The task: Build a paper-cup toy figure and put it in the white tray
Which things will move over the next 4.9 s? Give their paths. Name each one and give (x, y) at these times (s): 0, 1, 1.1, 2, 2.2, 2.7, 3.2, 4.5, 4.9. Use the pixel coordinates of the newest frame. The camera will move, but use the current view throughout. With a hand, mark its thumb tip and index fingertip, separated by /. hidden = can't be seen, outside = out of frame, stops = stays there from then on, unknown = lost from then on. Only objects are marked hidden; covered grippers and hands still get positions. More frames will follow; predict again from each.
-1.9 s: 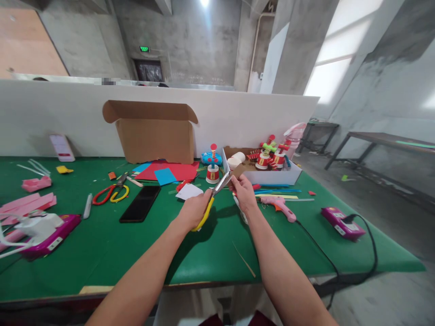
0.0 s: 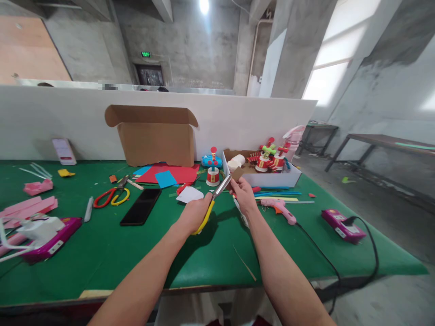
right hand: (229, 178)/(229, 179) (222, 181)/(223, 183) (222, 182)/(222, 184) (227, 179)/(227, 182) (225, 180)/(225, 183) (223, 182)/(222, 186) stops

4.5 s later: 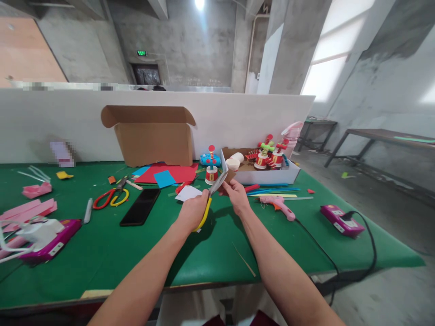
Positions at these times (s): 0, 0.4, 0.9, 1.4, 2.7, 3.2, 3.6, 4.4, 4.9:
large scissors with red and yellow handles: (209, 196) (210, 196) (211, 196) (210, 195) (211, 196) (183, 199) (156, 230) (147, 236) (147, 236)
small brown cardboard piece: (229, 177) (229, 178) (229, 179) (224, 182) (225, 183) (230, 186) (234, 183) (231, 184) (232, 159)
left hand: (202, 201)/(206, 198) (203, 202)/(206, 198) (204, 203)/(207, 199) (204, 202)/(207, 197) (203, 204)/(207, 199) (181, 202)/(179, 196) (156, 231)/(153, 228) (257, 293)/(264, 269) (229, 249)/(232, 228)
right hand: (221, 180)/(220, 183) (221, 180)/(221, 183) (226, 178)/(226, 181) (222, 181)/(222, 184) (222, 181)/(224, 187) (233, 177)/(231, 179) (232, 177)/(233, 180) (229, 179)/(229, 183) (230, 156)/(231, 160)

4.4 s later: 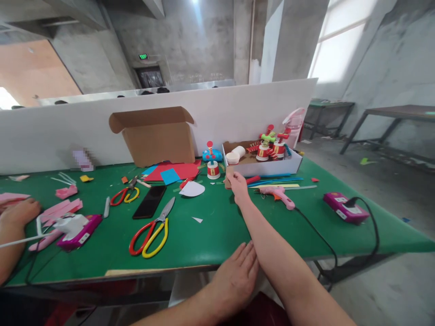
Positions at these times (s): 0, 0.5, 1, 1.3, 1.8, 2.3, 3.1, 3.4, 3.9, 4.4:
small brown cardboard piece: (229, 177) (226, 152) (207, 163) (218, 175) (208, 177) (207, 177) (211, 178) (204, 175) (205, 176) (209, 175)
left hand: (254, 275)/(262, 254) (227, 236)/(230, 217) (282, 303)/(284, 300) (205, 167)/(207, 175) (212, 179)/(209, 182) (213, 182)/(211, 181) (215, 183)/(213, 182) (212, 181)/(208, 182) (214, 182)/(210, 181) (214, 181)/(212, 183)
right hand: (226, 172)/(228, 176) (223, 149)/(225, 153) (204, 161)/(206, 163) (214, 176)/(217, 174) (209, 184)/(209, 185) (208, 187)/(209, 190) (211, 185)/(213, 191) stops

